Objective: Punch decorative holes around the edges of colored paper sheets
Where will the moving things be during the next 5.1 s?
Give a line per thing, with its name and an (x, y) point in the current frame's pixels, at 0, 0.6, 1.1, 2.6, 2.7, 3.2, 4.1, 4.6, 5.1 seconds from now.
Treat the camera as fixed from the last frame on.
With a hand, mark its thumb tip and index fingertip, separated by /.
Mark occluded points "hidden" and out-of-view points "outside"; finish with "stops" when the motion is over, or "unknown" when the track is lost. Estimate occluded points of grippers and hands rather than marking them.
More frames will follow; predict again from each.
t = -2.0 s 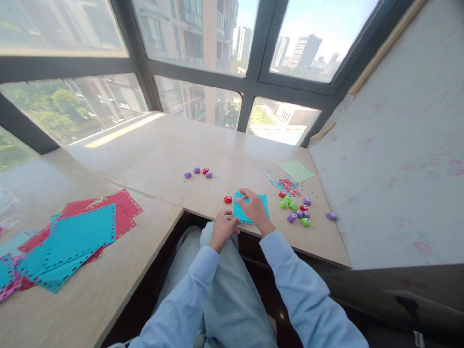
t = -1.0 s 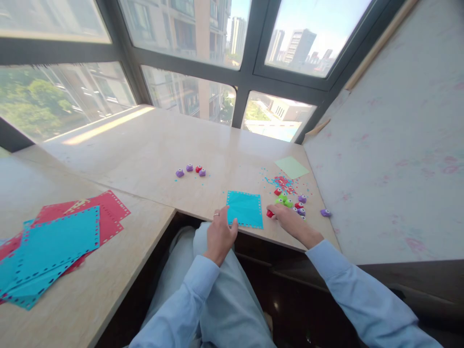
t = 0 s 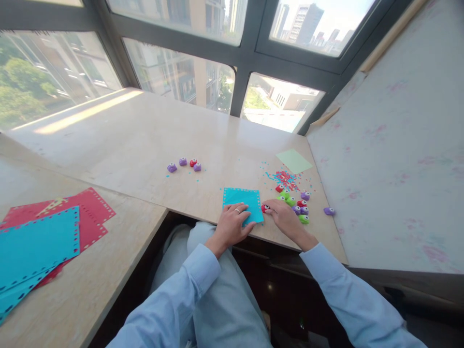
left hand: (255, 223)/(252, 216) (257, 227)/(256, 221) (252, 234)/(254, 229) (248, 219)/(254, 216) (248, 218)/(254, 215) (245, 214)/(252, 211) (249, 216)/(255, 212) (250, 219)/(258, 215) (250, 218)/(258, 214)

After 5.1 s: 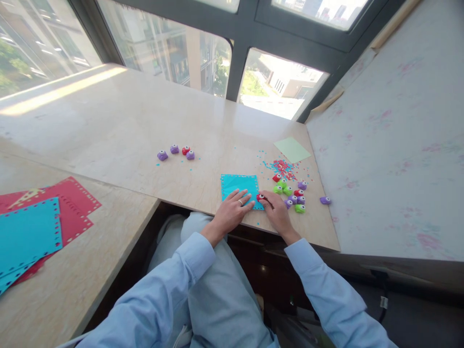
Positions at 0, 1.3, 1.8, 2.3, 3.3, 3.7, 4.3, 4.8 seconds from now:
red craft punch: (260, 198) (260, 197) (260, 197) (259, 198) (261, 197) (261, 198) (268, 198) (269, 194)
right hand: (261, 199)/(257, 193) (262, 199)/(259, 194) (262, 200)/(260, 194) (263, 196)/(267, 189) (262, 198)/(265, 197) (263, 196)/(266, 197) (272, 197)/(269, 196) (271, 195)/(269, 192)

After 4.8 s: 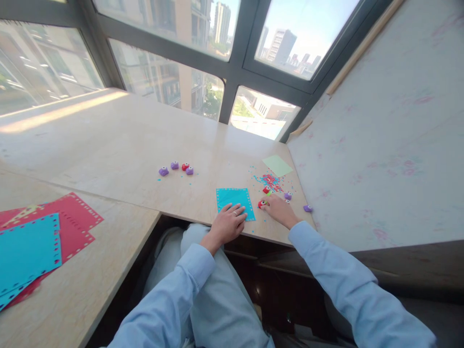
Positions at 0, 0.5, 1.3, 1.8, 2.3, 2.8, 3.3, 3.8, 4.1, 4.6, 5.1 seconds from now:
red craft punch: (262, 204) (270, 201) (281, 197) stops
left hand: (245, 222)/(249, 217) (244, 221)/(248, 217) (244, 221)/(249, 217) (244, 223)/(248, 212) (216, 210)/(218, 206) (224, 226)/(226, 216) (226, 228)/(228, 222) (224, 227)/(227, 224) (223, 227)/(226, 225) (219, 222)/(224, 219) (188, 181)/(184, 173)

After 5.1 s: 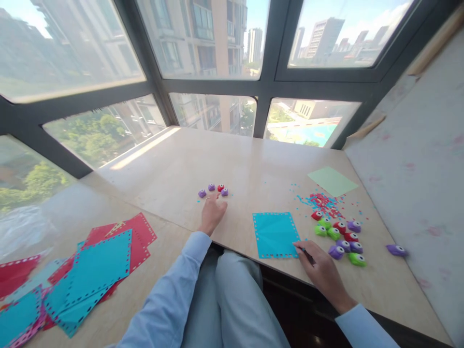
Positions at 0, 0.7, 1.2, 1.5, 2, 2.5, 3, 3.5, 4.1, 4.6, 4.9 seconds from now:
purple craft punch: (225, 192) (240, 209) (255, 239) (250, 235) (248, 237) (249, 238) (249, 237) (250, 237) (250, 235) (252, 239) (252, 240)
left hand: (223, 202)/(220, 193) (239, 210)/(239, 208) (256, 242)/(258, 239) (252, 238)/(253, 233) (247, 238)/(250, 232) (249, 238)/(251, 233) (250, 238)/(252, 233) (250, 238)/(253, 233) (250, 238)/(252, 232) (252, 240)/(254, 234) (250, 243)/(253, 237)
right hand: (298, 249)/(293, 245) (298, 248)/(293, 245) (300, 252)/(294, 248) (280, 263)/(276, 246) (268, 260)/(264, 252) (267, 253)/(260, 246) (268, 256)/(259, 249) (267, 252)/(259, 245) (266, 252)/(259, 246) (262, 251)/(254, 245) (261, 251)/(256, 240)

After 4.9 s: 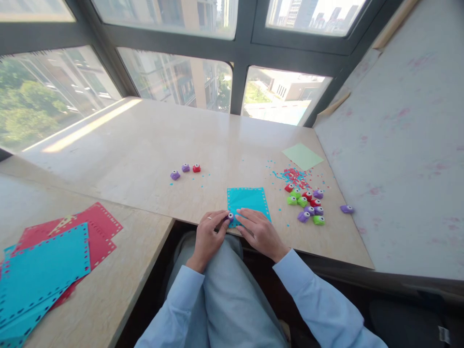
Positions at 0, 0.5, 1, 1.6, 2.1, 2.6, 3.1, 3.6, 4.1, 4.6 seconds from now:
left hand: (228, 220)/(231, 214) (226, 218)/(230, 210) (226, 220)/(231, 211) (226, 219)/(231, 210) (225, 213)/(222, 216) (235, 214)/(218, 222) (234, 211)/(218, 218) (238, 214)/(220, 216) (237, 214)/(219, 211) (240, 215)/(223, 209)
right hand: (239, 227)/(234, 217) (246, 222)/(243, 208) (247, 221)/(243, 207) (246, 222)/(243, 207) (247, 223)/(241, 212) (251, 219)/(246, 208) (253, 218)/(248, 209) stops

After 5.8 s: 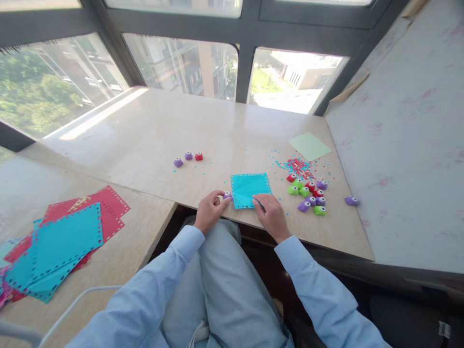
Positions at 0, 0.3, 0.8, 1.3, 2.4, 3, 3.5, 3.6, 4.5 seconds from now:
purple craft punch: (227, 196) (217, 196) (244, 206) (266, 206) (279, 199) (275, 198) stops
left hand: (231, 199)/(226, 198) (221, 195)/(215, 197) (248, 211)/(242, 205) (265, 212)/(265, 209) (269, 206)/(267, 206) (268, 209)/(265, 211) (271, 218)/(269, 218) (270, 215)/(268, 215) (264, 207)/(265, 204)
right hand: (254, 201)/(250, 198) (261, 202)/(255, 197) (253, 220)/(253, 208) (268, 209)/(267, 204) (282, 199)/(277, 194) (278, 200)/(272, 194) stops

